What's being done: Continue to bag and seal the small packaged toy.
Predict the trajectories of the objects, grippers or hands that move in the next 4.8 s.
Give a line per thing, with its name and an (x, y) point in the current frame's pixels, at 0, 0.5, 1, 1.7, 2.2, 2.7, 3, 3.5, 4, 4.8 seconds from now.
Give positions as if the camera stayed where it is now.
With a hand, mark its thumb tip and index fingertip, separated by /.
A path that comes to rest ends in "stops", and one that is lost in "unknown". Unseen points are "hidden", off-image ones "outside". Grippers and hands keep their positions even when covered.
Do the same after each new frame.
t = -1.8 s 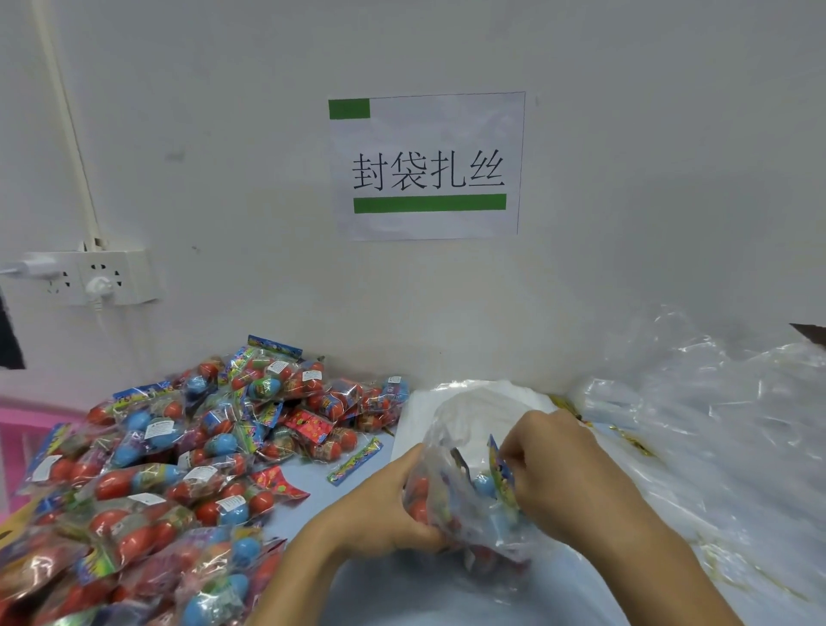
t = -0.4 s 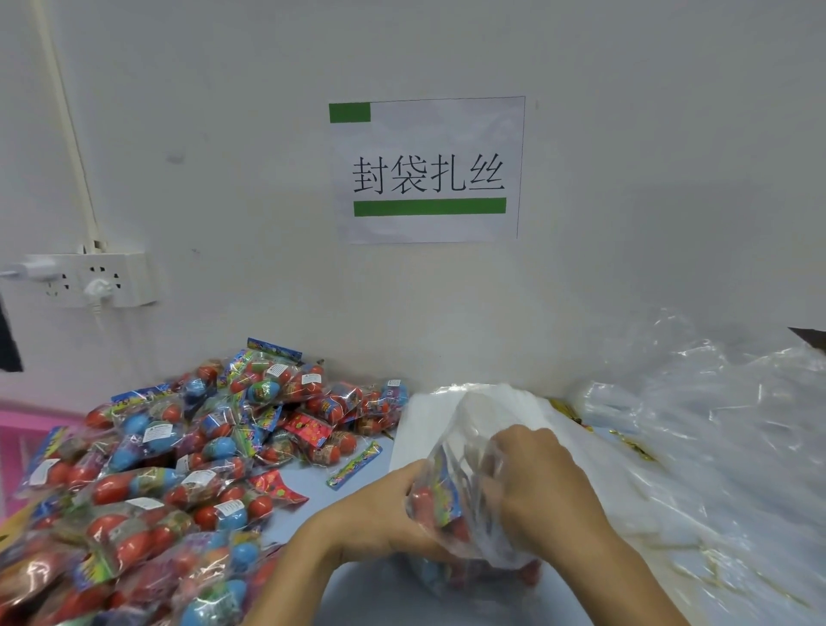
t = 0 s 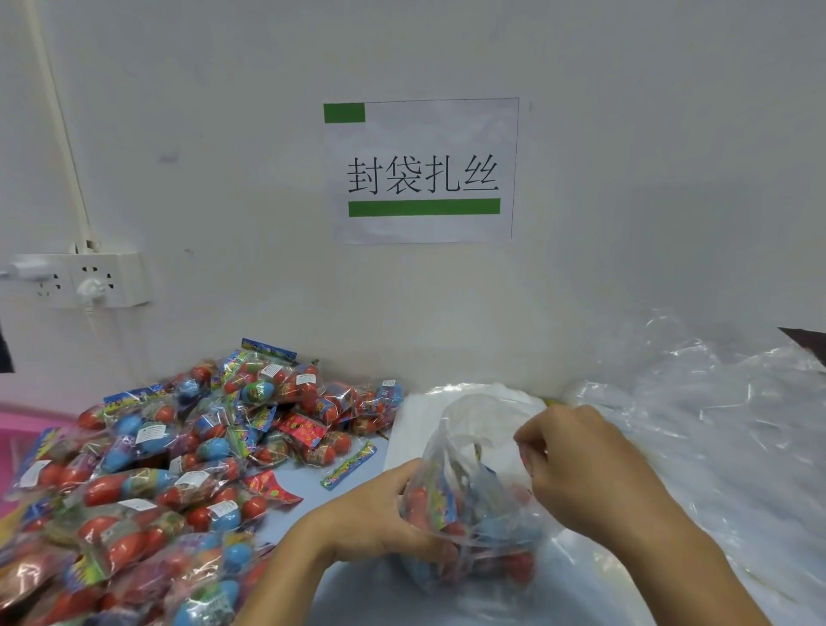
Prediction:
clear plastic bag of packaged toy eggs: (472, 510) (472, 510) (472, 505) (465, 488) (462, 477) (467, 505) (460, 495) (472, 494) (480, 514) (498, 530)
left hand: (452, 544)/(462, 469) (456, 546)/(463, 468) (446, 555)/(449, 457) (405, 411)/(410, 403) (392, 405)/(403, 412) (451, 419)/(442, 396) (411, 366)/(418, 383) (407, 371)/(403, 367) (462, 389)/(482, 375) (500, 460)/(496, 461)
right hand: (540, 449)/(550, 471) (525, 469)/(537, 483) (535, 397)/(514, 407) (529, 453)/(533, 478) (527, 451)/(520, 457) (519, 424)/(518, 432) (537, 385)/(532, 398) (544, 385)/(537, 384) (549, 417)/(520, 411) (536, 431)/(523, 456)

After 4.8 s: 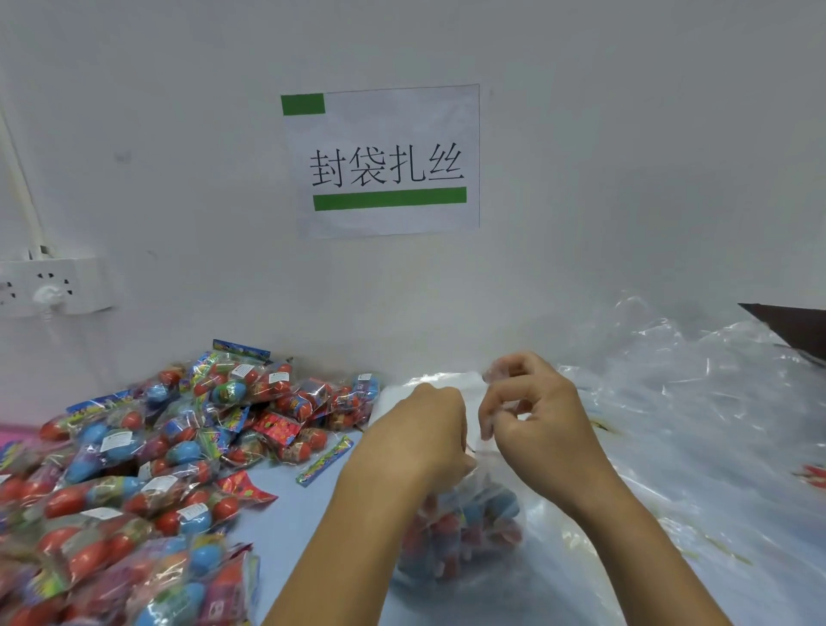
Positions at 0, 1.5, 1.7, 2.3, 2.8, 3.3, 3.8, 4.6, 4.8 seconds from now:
clear plastic bag of packaged toy eggs: (462, 514) (415, 517) (412, 518) (439, 498) (456, 511) (471, 502) stops
left hand: (465, 445)/(462, 446) (362, 344)/(384, 327) (334, 506)/(360, 457) (419, 513)/(409, 479) (447, 539)/(437, 500) (449, 552)/(431, 495) (456, 547)/(455, 467) (439, 517)/(433, 495) (453, 528)/(436, 476)
right hand: (499, 415)/(481, 440) (413, 457)/(426, 485) (384, 472)/(394, 477) (429, 444)/(421, 447) (427, 486)/(463, 494) (444, 447)/(493, 470) (450, 447)/(477, 462) (476, 452)/(461, 455) (450, 472)/(448, 442)

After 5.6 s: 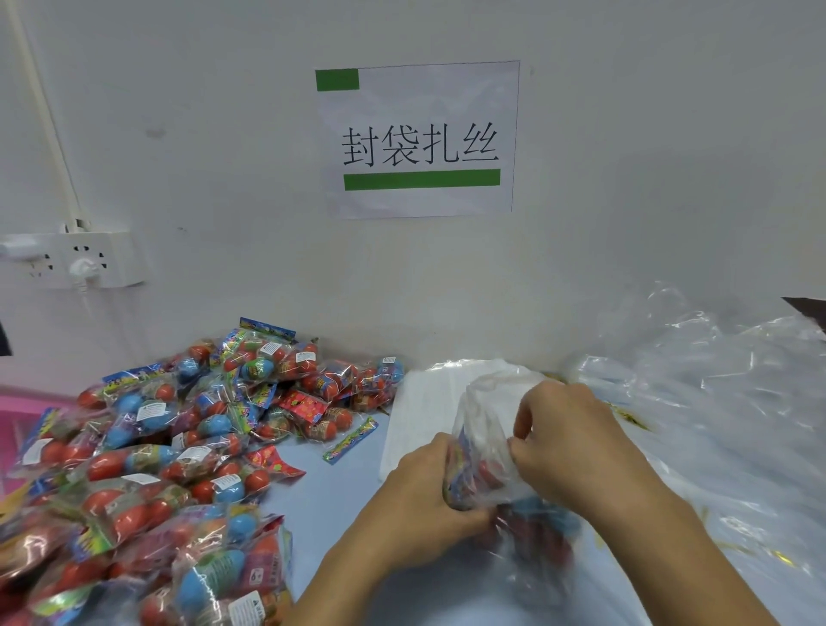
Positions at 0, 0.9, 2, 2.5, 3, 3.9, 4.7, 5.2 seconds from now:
clear plastic bag of packaged toy eggs: (506, 493) (502, 490) (500, 485) (493, 492) (488, 486) (500, 477) (496, 454) (491, 463)
left hand: (499, 506)/(479, 462) (505, 500)/(468, 421) (518, 506)/(476, 408) (521, 515)/(484, 410) (518, 505)/(463, 395) (453, 348)/(459, 355) (410, 340)/(418, 317) (507, 402)/(426, 332)
right hand: (521, 433)/(525, 441) (515, 449)/(524, 472) (545, 461)/(551, 481) (513, 485)/(523, 502) (541, 369)/(550, 375) (545, 356)/(544, 341) (553, 327)/(547, 324) (581, 328)/(571, 331)

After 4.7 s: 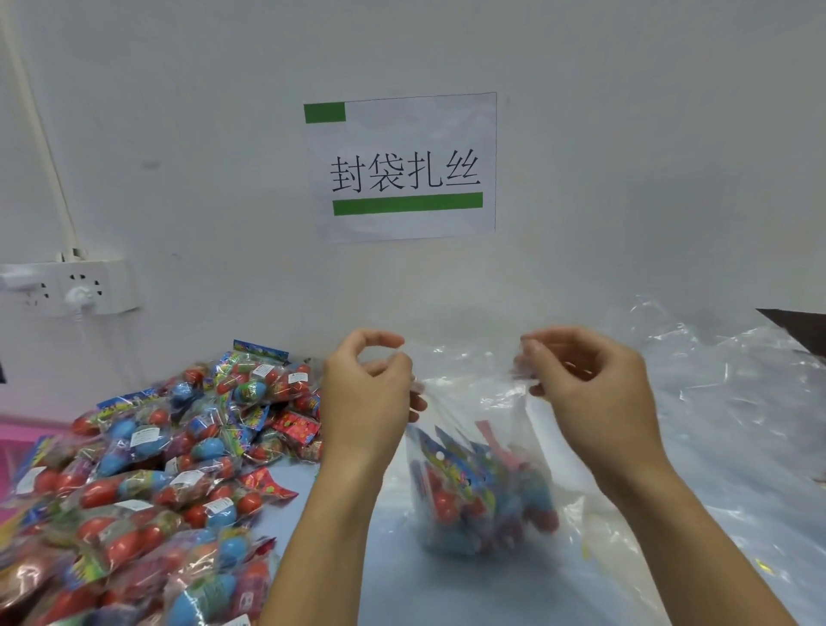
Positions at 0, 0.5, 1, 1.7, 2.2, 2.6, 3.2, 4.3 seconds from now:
clear plastic bag of packaged toy eggs: (478, 471) (475, 480) (484, 474) (483, 530) (482, 499) (483, 532) (522, 491) (491, 450)
left hand: (394, 363)/(401, 340) (481, 422)/(411, 353) (461, 381)/(468, 381) (515, 421)/(515, 421) (487, 397)/(462, 352) (473, 415)/(492, 374) (546, 424)/(525, 375) (463, 385)/(513, 438)
right hand: (529, 346)/(523, 345) (557, 346)/(548, 350) (499, 377)/(499, 343) (441, 484)/(424, 442) (463, 475)/(435, 470) (441, 510)/(443, 473) (513, 430)/(501, 442) (524, 349)/(494, 395)

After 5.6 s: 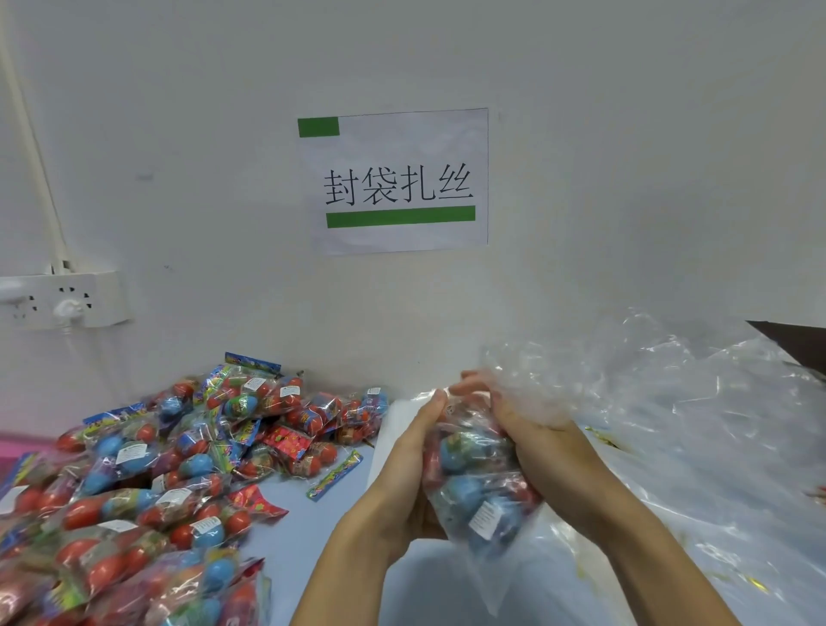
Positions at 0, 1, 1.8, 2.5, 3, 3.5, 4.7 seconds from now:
clear plastic bag of packaged toy eggs: (476, 475) (484, 445) (539, 432) (481, 474) (491, 552) (453, 535) (470, 509)
left hand: (454, 392)/(489, 429) (478, 396)/(477, 402) (558, 546)/(531, 391) (435, 402)/(473, 437) (522, 433)/(515, 444) (440, 447)/(446, 422) (468, 423)/(481, 444)
right hand: (480, 390)/(452, 400) (514, 371)/(472, 374) (591, 381)/(554, 370) (489, 386)/(451, 392) (462, 457)/(437, 483) (415, 459)/(435, 492) (462, 433)/(440, 439)

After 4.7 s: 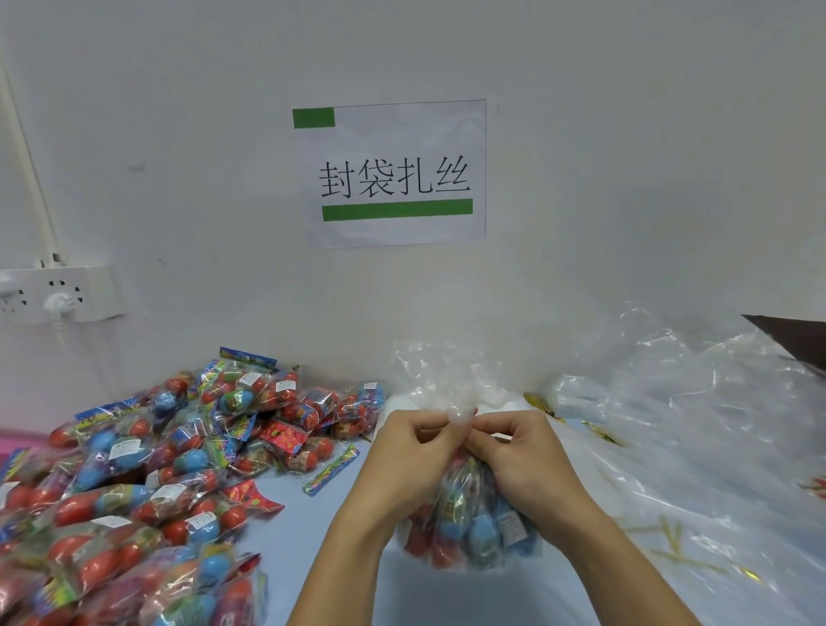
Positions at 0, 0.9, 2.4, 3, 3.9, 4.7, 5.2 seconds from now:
clear plastic bag of packaged toy eggs: (467, 503) (460, 472) (471, 481) (471, 482) (468, 482) (461, 479) (467, 498)
gold twist tie: hidden hidden hidden hidden (601, 396) (522, 393) (483, 446)
left hand: (466, 417)/(478, 438) (438, 406)/(449, 441) (451, 403)/(457, 445) (451, 403)/(458, 451) (450, 402)/(458, 449) (433, 421)/(451, 440) (444, 437)/(463, 460)
right hand: (459, 427)/(437, 433) (667, 450)/(701, 422) (627, 443)/(619, 446) (605, 437)/(611, 434) (613, 410)/(606, 410) (523, 410)/(513, 412) (488, 441)/(477, 448)

